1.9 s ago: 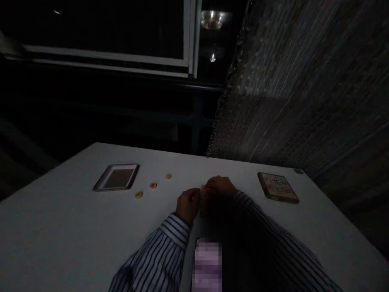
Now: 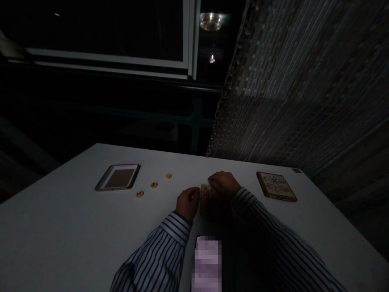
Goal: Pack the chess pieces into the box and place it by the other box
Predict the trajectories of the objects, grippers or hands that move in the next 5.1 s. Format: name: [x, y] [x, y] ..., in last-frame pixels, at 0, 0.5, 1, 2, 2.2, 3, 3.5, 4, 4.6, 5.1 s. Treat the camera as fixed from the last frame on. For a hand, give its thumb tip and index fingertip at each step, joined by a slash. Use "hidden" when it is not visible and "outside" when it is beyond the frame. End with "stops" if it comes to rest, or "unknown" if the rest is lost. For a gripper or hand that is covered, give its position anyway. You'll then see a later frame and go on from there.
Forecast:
round wooden chess piece: [140, 194] [140, 194] [138, 194] [136, 193] [136, 194] [167, 193] [203, 194] [208, 191] [207, 196] [206, 198]
left hand: [197, 192]/[199, 189] [183, 191]/[184, 189] [142, 195]/[142, 191] [133, 195]/[136, 189] [134, 195]/[136, 190] [167, 198]/[166, 190] [202, 199]/[202, 190] [205, 197]/[204, 190] [203, 198]/[204, 194] [204, 198]/[205, 195]
right hand: [210, 180]/[209, 181] [199, 178]/[197, 178] [165, 186]/[164, 184] [137, 195]/[141, 193] [138, 194]/[141, 192] [172, 194]/[166, 192] [207, 196]/[201, 192] [211, 193]/[208, 191] [209, 198]/[204, 194] [208, 199]/[207, 195]

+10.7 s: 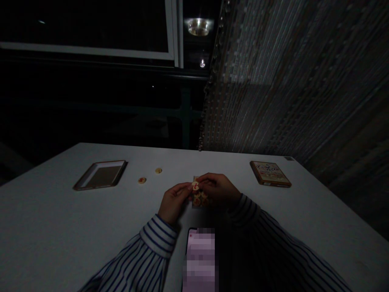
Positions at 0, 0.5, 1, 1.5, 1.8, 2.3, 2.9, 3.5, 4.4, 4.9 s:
round wooden chess piece: [195, 186] [196, 185] [197, 189] [195, 186] [195, 187] [202, 179] [206, 176] [205, 179] stops
right hand: [198, 185]/[195, 183] [195, 191]/[196, 184] [198, 185]/[197, 185] [195, 193]/[193, 183] [195, 191]/[193, 183] [203, 183]/[200, 175] [206, 179]/[205, 176] [205, 181]/[205, 178] stops

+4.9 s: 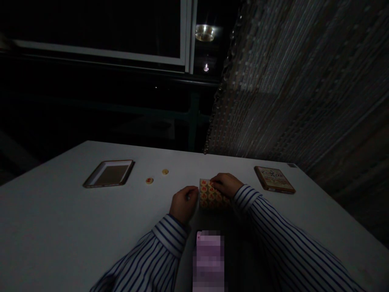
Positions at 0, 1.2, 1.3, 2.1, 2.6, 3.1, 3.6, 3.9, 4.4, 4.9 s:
round wooden chess piece: [165, 171] [165, 171] [165, 171] [165, 171] [164, 171] [164, 170] [168, 163] [179, 166] [198, 172] [205, 184]
left hand: [197, 191]/[199, 190] [196, 191]/[198, 191] [196, 191]/[198, 191] [161, 174]/[161, 168] [160, 173]/[162, 166] [160, 171]/[163, 166] [166, 165]/[166, 159] [176, 167]/[178, 164] [198, 173]/[200, 171] [204, 181]/[206, 181]
right hand: [213, 185]/[210, 182] [220, 175]/[216, 175] [219, 175]/[216, 175] [191, 164]/[188, 163] [167, 170]/[167, 169] [163, 170]/[163, 170] [168, 165]/[166, 163] [179, 167]/[176, 168] [204, 172]/[198, 170] [211, 180]/[204, 182]

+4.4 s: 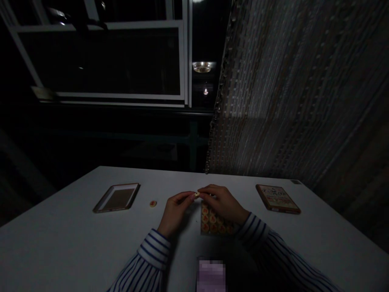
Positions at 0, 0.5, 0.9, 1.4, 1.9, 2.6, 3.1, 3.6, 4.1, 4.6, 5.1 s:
round wooden chess piece: [197, 195] [205, 205] [206, 208] [203, 208] [205, 208] [205, 208] [216, 198] [221, 202] [221, 204] stops
left hand: [195, 196]/[198, 194] [202, 204]/[204, 203] [206, 207]/[205, 205] [206, 207]/[205, 206] [203, 207]/[205, 204] [203, 207]/[204, 205] [199, 209]/[199, 208] [200, 214]/[200, 211] stops
right hand: [201, 195]/[195, 193] [208, 202]/[203, 205] [209, 204]/[204, 207] [206, 209]/[202, 206] [207, 211]/[203, 207] [206, 211]/[203, 206] [219, 200]/[215, 196] [222, 204]/[219, 202] [222, 206]/[220, 204] stops

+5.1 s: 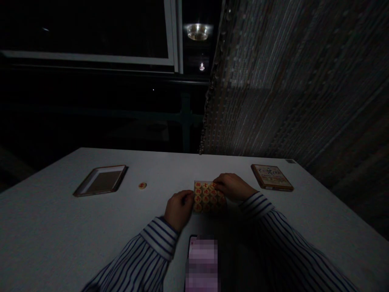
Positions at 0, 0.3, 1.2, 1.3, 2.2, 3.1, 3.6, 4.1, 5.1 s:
round wooden chess piece with red character: [142, 186] [142, 186] [142, 186] [142, 186] [142, 186] [137, 186] [135, 185] [134, 184] [175, 194]
left hand: [193, 195]/[195, 194] [193, 195]/[195, 194] [193, 196]/[195, 195] [193, 195]/[195, 195] [188, 194]/[188, 192] [135, 189]/[135, 182] [133, 186]/[135, 181] [133, 184]/[136, 179] [173, 201]/[173, 188]
right hand: [215, 186]/[213, 185] [214, 186]/[212, 185] [214, 186]/[212, 185] [214, 186]/[211, 184] [224, 166]/[219, 165] [159, 183]/[157, 183] [139, 183]/[138, 185] [139, 181]/[133, 182] [189, 185]/[180, 182]

